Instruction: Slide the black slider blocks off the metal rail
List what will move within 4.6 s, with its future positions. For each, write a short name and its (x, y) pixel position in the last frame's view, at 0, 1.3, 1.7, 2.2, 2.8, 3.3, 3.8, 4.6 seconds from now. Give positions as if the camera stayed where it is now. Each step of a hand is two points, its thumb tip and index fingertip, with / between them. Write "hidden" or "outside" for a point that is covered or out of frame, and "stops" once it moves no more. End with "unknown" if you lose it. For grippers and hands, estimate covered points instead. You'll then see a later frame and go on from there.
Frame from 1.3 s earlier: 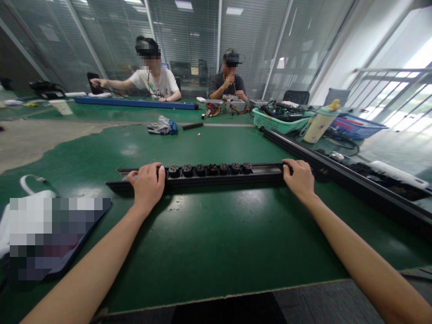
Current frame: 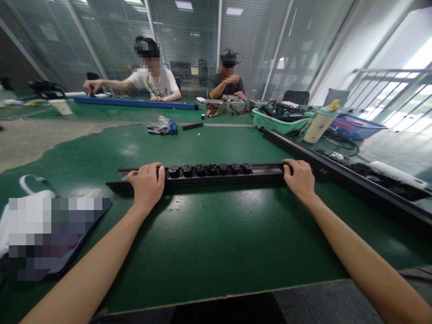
black slider block: (290, 168) (291, 169) (292, 168) (293, 168) (294, 168) (295, 168) (297, 168) (304, 168)
right hand: (286, 167)/(282, 162) (287, 167)/(284, 162) (287, 167)/(284, 162) (289, 166)/(286, 162) (290, 166)/(287, 162) (291, 166)/(288, 161) (293, 166)/(290, 162) (302, 166)/(300, 161)

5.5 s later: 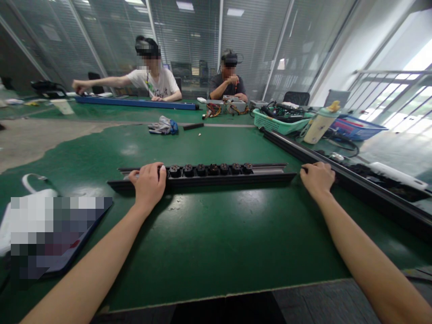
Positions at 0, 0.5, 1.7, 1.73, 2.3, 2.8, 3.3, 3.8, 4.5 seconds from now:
right hand: (304, 169)/(303, 168) (306, 167)/(305, 167) (248, 181)/(241, 166) (249, 181)/(242, 166) (250, 179)/(242, 166) (251, 178)/(243, 165) stops

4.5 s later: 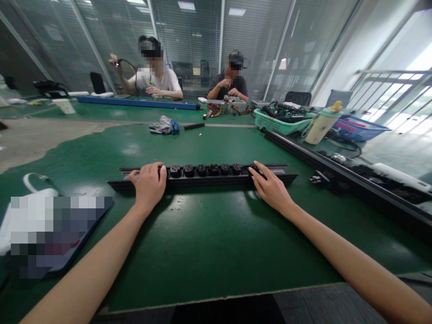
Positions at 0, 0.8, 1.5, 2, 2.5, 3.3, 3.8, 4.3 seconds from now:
right hand: (254, 180)/(246, 168) (256, 179)/(249, 168) (256, 179)/(248, 168) (257, 178)/(250, 168) (257, 178)/(250, 168) (258, 177)/(252, 167) (259, 176)/(254, 167) (261, 175)/(256, 167)

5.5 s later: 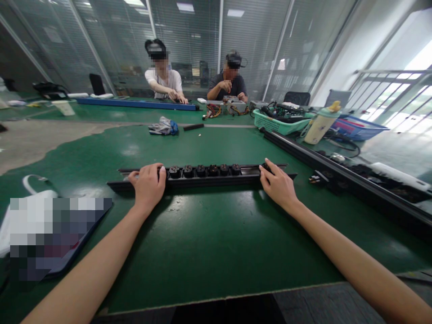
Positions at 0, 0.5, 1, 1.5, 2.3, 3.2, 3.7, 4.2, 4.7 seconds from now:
black slider block: (266, 167) (267, 167) (268, 167) (269, 167) (271, 167) (273, 167) stops
right hand: (262, 174)/(256, 167) (264, 174)/(258, 168) (264, 174)/(259, 168) (265, 173)/(261, 168) (268, 170)/(264, 170) (269, 170)/(265, 170) stops

